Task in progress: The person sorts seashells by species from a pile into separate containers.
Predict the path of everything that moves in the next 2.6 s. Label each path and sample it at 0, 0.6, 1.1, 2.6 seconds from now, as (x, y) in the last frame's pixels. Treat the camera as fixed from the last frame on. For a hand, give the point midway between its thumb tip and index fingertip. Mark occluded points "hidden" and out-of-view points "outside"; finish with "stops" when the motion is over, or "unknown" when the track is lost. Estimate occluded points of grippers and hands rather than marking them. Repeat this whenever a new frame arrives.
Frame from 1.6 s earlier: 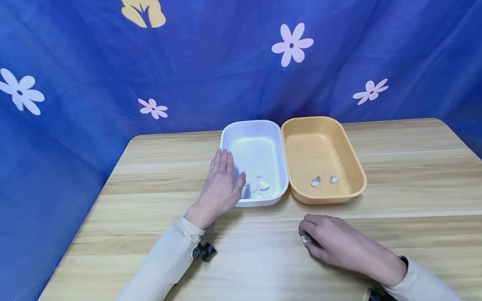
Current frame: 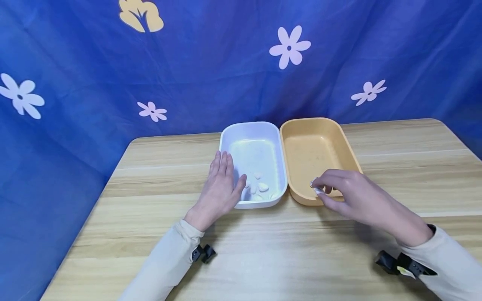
small white and gray seashell: (319, 191) (314, 181) (310, 179) (301, 176)
right hand: (304, 193) (300, 183) (297, 180) (288, 177)

